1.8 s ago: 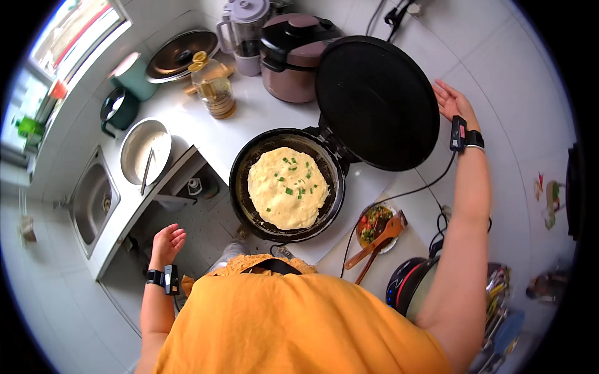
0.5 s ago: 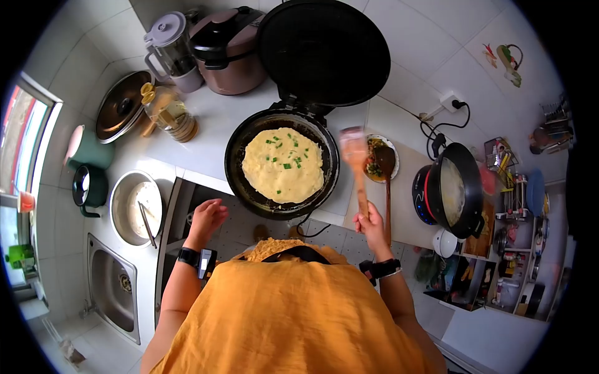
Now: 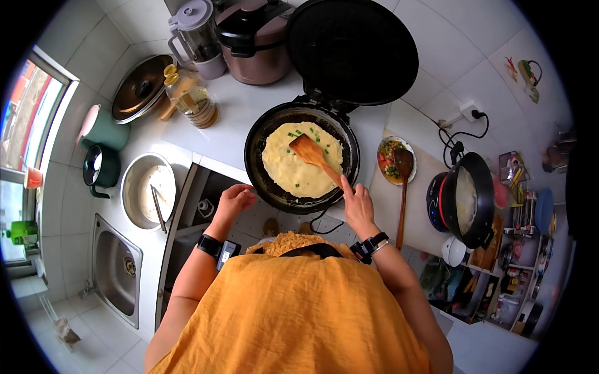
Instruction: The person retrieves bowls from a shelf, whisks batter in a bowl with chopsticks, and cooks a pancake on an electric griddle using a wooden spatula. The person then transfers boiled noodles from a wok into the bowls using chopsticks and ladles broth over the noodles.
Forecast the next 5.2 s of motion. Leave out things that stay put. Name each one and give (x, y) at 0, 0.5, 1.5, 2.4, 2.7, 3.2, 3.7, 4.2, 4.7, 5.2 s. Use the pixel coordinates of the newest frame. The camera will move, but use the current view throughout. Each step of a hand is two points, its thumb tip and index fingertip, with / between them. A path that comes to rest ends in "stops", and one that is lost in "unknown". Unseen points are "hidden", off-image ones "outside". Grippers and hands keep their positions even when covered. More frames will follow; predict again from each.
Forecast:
short wooden spatula: (320, 162) (333, 173) (304, 168) (369, 189) (371, 190) (373, 188) (344, 186) (356, 174) (315, 177) (312, 161)
scallion pancake: (302, 160) (303, 160) (304, 160) (304, 159) (304, 157) (301, 155) (297, 152) (311, 149) (301, 153) (304, 156)
left hand: (246, 187)/(252, 185) (247, 187)/(252, 185) (245, 169)/(241, 160) (308, 182)/(308, 168) (333, 184)/(325, 169) (329, 174)/(326, 169) (327, 171)/(325, 167) (285, 169)/(282, 160) (263, 173)/(259, 165) (260, 176)/(257, 167)
right hand: (348, 195)/(345, 176) (358, 210)/(357, 190) (334, 203)/(329, 186) (397, 204)/(388, 206) (400, 206)/(390, 205) (401, 202)/(393, 201) (368, 199)/(359, 195) (386, 188)/(376, 182) (353, 208)/(344, 188) (347, 193)/(335, 173)

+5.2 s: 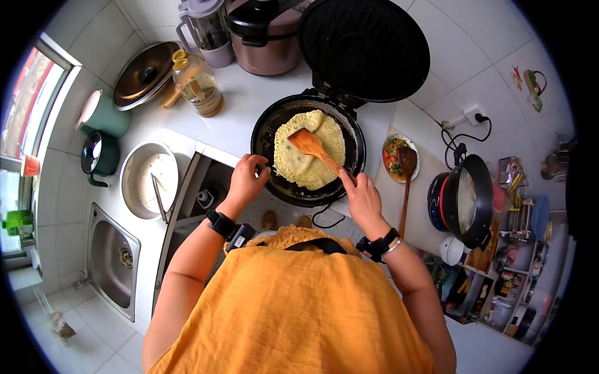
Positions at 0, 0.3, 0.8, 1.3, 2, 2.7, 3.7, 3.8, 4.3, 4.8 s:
short wooden spatula: (320, 154) (312, 152) (356, 184) (401, 170) stops
red and black hinged griddle lid: (364, 49) (364, 49) (364, 49) (364, 49) (364, 49) (365, 46) (355, 71) (337, 107) (313, 144) (316, 144)
left hand: (267, 168)/(264, 159) (264, 170)/(261, 162) (265, 170)/(263, 163) (261, 170)/(259, 163) (261, 171)/(258, 163) (236, 188)/(232, 182) (231, 180)/(226, 173) (227, 175)/(223, 169) (229, 177)/(227, 170) (255, 173)/(255, 167)
right hand: (354, 188)/(343, 167) (349, 182)/(337, 164) (381, 218)/(373, 201) (402, 208)/(409, 195) (410, 193)/(425, 179) (407, 22)/(397, 24) (382, 47)/(380, 42) (364, 87)/(367, 70) (306, 183)/(313, 161) (458, 245)/(456, 238)

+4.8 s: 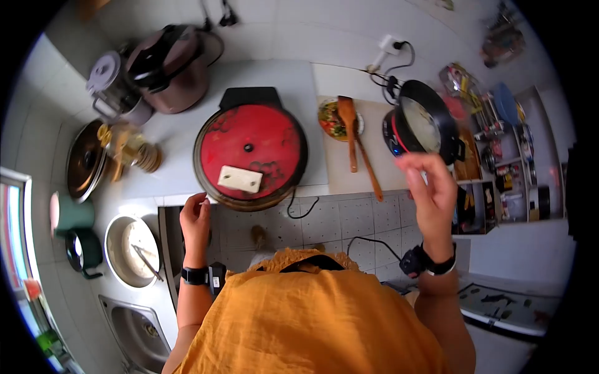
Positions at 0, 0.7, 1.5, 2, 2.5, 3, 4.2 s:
pair of long dark chopsticks: hidden (470, 179) (464, 159) (468, 156) (489, 151) (489, 148) (466, 130)
left hand: (206, 200)/(205, 194) (378, 199)/(378, 184) (415, 179)/(411, 177) (410, 185)/(404, 183) (417, 168)/(397, 162) (410, 166)/(389, 161) (428, 182)/(412, 173)
right hand: (410, 168)/(407, 162) (435, 247)/(436, 242) (449, 180)/(452, 178) (455, 172)/(458, 159) (490, 154)/(486, 149) (494, 154)/(487, 155) (451, 127)/(448, 131)

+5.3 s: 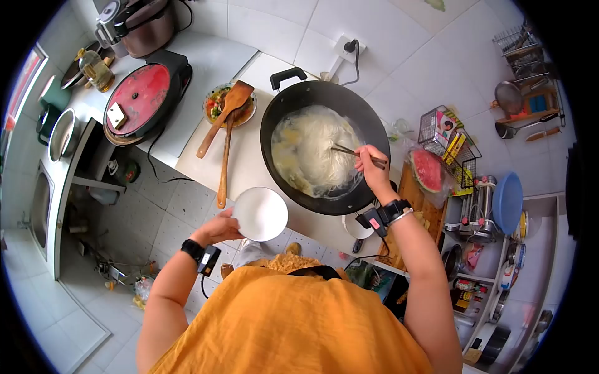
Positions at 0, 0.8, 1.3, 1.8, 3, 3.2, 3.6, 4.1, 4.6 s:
pair of long dark chopsticks: (359, 154) (334, 136) (412, 115) (512, 64) (327, 184) (316, 179) (340, 140) (317, 134) (404, 107)
large white bowl with dark rim: (260, 214) (219, 175) (269, 122) (296, 126) (220, 169) (213, 170) (212, 172) (221, 174) (257, 146)
left hand: (237, 226)/(247, 205) (201, 196)/(201, 169) (257, 141)/(229, 111) (294, 141)/(266, 110) (196, 192)/(198, 170) (190, 193)/(194, 174) (183, 186)/(194, 177) (195, 195)/(197, 176) (234, 160)/(224, 143)
right hand: (362, 147)/(357, 151) (361, 134)/(354, 138) (445, 125)/(438, 125) (531, 92)/(521, 86) (327, 191)/(330, 189) (324, 192)/(326, 189) (350, 131)/(341, 136) (345, 134)/(338, 136) (436, 115)/(428, 115)

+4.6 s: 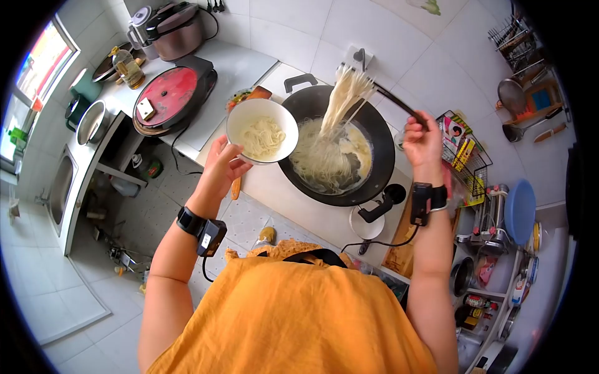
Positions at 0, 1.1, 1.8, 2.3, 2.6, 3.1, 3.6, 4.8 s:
pair of long dark chopsticks: (397, 101) (391, 155) (387, 150) (340, 158) (328, 155) (349, 148) (335, 151) (461, 49)
large white bowl with dark rim: (262, 131) (325, 150) (269, 179) (233, 170) (233, 170) (246, 167) (244, 171) (286, 138)
left hand: (242, 142)/(237, 131) (295, 157)/(298, 150) (238, 191)/(241, 175) (211, 188)/(215, 172) (210, 187)/(213, 172) (219, 183)/(222, 168) (217, 185)/(222, 170) (268, 143)/(261, 134)
right hand: (428, 107)/(420, 106) (394, 150)/(386, 158) (403, 147)/(390, 154) (350, 147)/(342, 155) (355, 149)/(346, 153) (379, 148)/(369, 151) (339, 146)/(336, 149) (499, 80)/(490, 71)

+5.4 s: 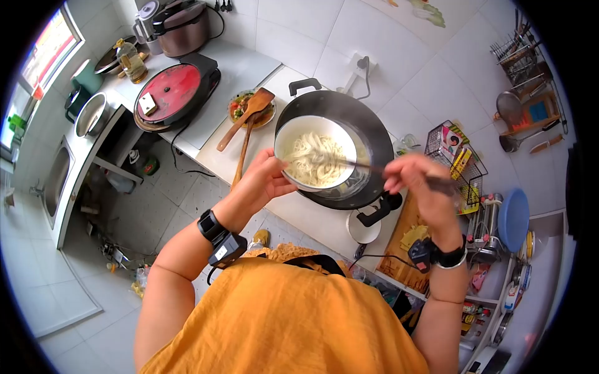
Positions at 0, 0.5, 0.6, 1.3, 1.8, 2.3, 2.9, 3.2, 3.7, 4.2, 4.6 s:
pair of long dark chopsticks: (384, 170) (403, 199) (396, 204) (406, 223) (404, 228) (411, 233) (418, 225) (344, 193) (345, 138) (330, 141) (350, 134)
large white bowl with dark rim: (315, 152) (242, 192) (254, 194) (270, 182) stops
small white bowl: (363, 225) (363, 225) (363, 225) (363, 225) (363, 225) (363, 225) (341, 245) (279, 240) (215, 193) (213, 167) (245, 137)
left hand: (282, 162)/(286, 151) (226, 204)/(225, 192) (239, 202)/(237, 192) (251, 188)/(252, 180) (304, 216)/(299, 195) (335, 236)/(339, 225) (324, 248)/(333, 231) (258, 250)/(265, 226) (199, 212)/(208, 192) (195, 184)/(205, 169) (222, 152)/(230, 136)
right hand: (406, 171)/(394, 176) (452, 205)/(431, 205) (443, 207)/(423, 208) (442, 228)/(423, 225) (439, 235)/(423, 233) (445, 241)/(428, 237) (445, 230)/(428, 225) (351, 191)/(347, 191) (357, 130)/(348, 136) (350, 142)/(342, 143) (372, 136)/(365, 137)

